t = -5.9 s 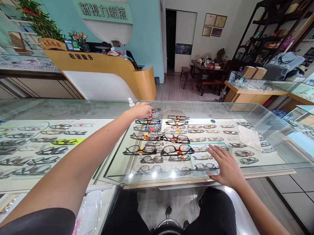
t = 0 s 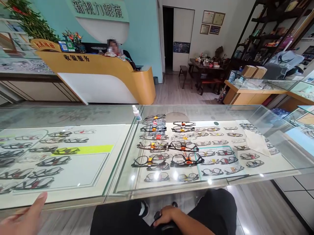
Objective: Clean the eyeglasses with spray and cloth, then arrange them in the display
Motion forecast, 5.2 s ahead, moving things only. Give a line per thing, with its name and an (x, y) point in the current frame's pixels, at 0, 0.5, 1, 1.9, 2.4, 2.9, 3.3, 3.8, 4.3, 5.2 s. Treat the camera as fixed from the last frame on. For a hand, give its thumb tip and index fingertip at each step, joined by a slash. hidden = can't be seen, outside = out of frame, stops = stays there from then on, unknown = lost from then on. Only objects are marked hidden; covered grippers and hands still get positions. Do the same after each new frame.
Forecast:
thick black-framed eyeglasses: (187, 160) (187, 160) (187, 160) (185, 150) (183, 152) (153, 146) (155, 125) (159, 131) (162, 130) (167, 125)
right hand: (153, 230)/(158, 224) (177, 214)/(176, 216) (188, 160)/(187, 159) (188, 150)/(187, 150) (187, 150)/(186, 151) (167, 138)/(162, 137) (157, 127)/(159, 128) (161, 132)/(165, 135) (162, 130)/(165, 133) (169, 124)/(171, 126)

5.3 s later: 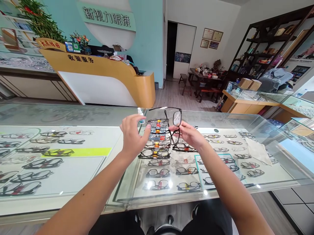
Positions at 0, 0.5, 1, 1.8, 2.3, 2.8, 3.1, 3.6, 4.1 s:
thick black-framed eyeglasses: (176, 128) (174, 127) (170, 129) (187, 121) (187, 122) (185, 122) (179, 126) (172, 131) (168, 134)
small white spray bottle: (141, 116) (141, 116) (141, 116) (141, 116) (139, 115) (156, 120) (146, 126) (150, 130) (155, 130)
left hand: (149, 125)/(147, 119) (165, 140)/(168, 135) (164, 138)/(164, 135) (142, 117)/(135, 112) (145, 113)/(142, 113) (161, 120)/(159, 111) (142, 112)/(152, 129) (147, 115)/(155, 135) (158, 121)/(158, 135)
right hand: (179, 126)/(177, 128) (177, 126)/(173, 127) (174, 130)/(170, 130) (192, 119)/(186, 120) (192, 120)/(187, 124) (188, 121)/(184, 124) (181, 126)/(179, 130) (174, 131)/(175, 134) (170, 134)/(171, 137)

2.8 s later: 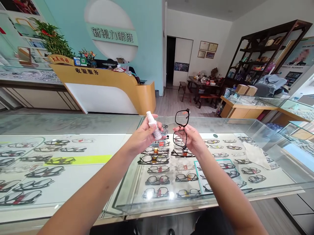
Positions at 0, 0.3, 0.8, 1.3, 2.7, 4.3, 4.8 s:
thick black-framed eyeglasses: (181, 128) (175, 132) (169, 136) (166, 139) (184, 126) (188, 126) (191, 127)
small white spray bottle: (154, 127) (144, 133) (146, 136) (152, 136) (127, 126) (129, 130) (129, 130)
left hand: (159, 126)/(157, 118) (142, 120)/(150, 136) (146, 122)/(153, 140) (156, 127)/(157, 141) (132, 127)/(130, 126) unknown
right hand: (184, 127)/(181, 130) (177, 131)/(176, 135) (171, 136)/(172, 140) (167, 139)/(169, 143) (186, 126)/(185, 129) (190, 125)/(188, 127) (192, 125)/(192, 127)

